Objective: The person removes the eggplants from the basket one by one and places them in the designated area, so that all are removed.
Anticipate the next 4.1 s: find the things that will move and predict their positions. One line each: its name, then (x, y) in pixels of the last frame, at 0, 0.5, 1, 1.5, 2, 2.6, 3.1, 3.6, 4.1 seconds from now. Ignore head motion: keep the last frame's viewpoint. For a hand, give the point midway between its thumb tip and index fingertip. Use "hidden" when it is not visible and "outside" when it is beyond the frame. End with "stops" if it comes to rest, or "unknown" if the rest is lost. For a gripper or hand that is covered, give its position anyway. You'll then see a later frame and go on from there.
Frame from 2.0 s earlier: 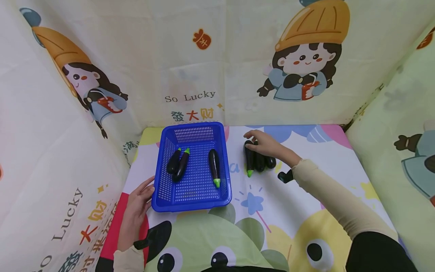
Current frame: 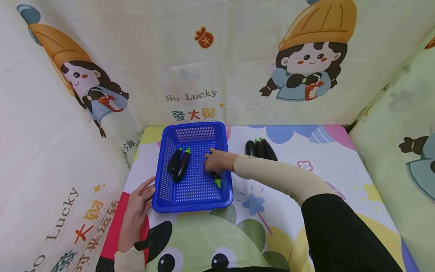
dark purple eggplant with green stem: (215, 172) (215, 173) (212, 171) (205, 164) (213, 148) (232, 140) (248, 138) (262, 141) (274, 143)
right hand: (211, 176) (210, 176) (206, 174) (201, 166) (209, 149) (227, 137) (244, 134) (260, 135) (273, 136)

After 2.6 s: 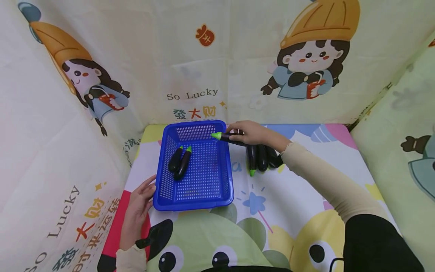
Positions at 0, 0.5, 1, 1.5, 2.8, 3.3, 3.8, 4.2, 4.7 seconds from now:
dark purple eggplant with green stem: (232, 139) (249, 137) (264, 140) (276, 142) (280, 150) stops
right hand: (227, 136) (245, 133) (261, 134) (274, 135) (279, 144) (280, 143) (266, 139) (252, 141) (234, 144)

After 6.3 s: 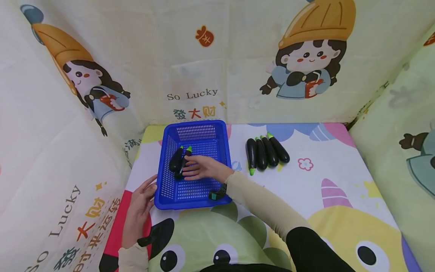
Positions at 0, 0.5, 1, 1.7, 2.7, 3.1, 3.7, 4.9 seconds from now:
dark purple eggplant with green stem: (183, 163) (183, 163) (183, 163) (183, 164) (184, 164) (187, 165) (195, 157) (222, 151)
right hand: (184, 161) (176, 165) (178, 163) (185, 154) (186, 159) (189, 160) (191, 154) (218, 147)

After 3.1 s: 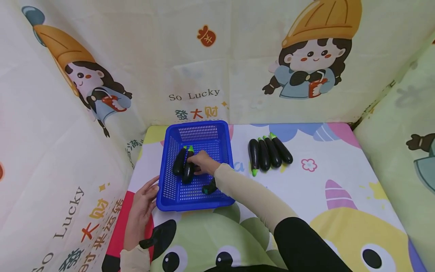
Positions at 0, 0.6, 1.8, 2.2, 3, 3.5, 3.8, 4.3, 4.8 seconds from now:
dark purple eggplant with green stem: (189, 166) (196, 159) (224, 153) (243, 150) (274, 148) (290, 146) (293, 146) (293, 145) (290, 147)
right hand: (191, 160) (193, 155) (220, 148) (239, 145) (273, 142) (289, 139) stops

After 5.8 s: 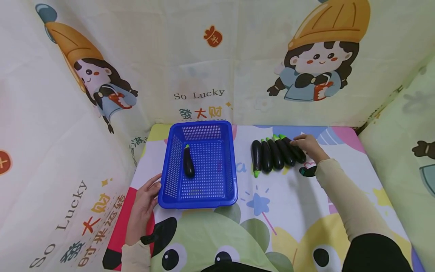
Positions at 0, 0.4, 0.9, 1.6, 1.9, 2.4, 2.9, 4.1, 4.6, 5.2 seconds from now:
right hand: (295, 142) (296, 139) (289, 136) (263, 131) (252, 131) (232, 135) (213, 144) (191, 157) (187, 164) (184, 166)

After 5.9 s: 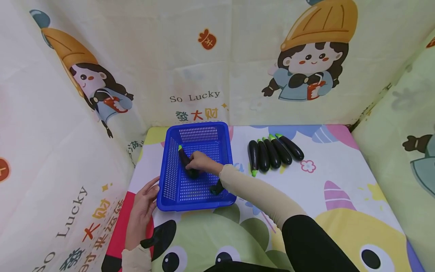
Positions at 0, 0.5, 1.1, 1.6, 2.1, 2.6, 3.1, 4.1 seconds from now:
dark purple eggplant with green stem: (188, 163) (196, 159) (212, 154) (226, 149) (242, 145) (258, 140) (274, 138) (296, 136)
right hand: (186, 166) (195, 162) (212, 155) (227, 151) (244, 145) (261, 140) (277, 137) (299, 134)

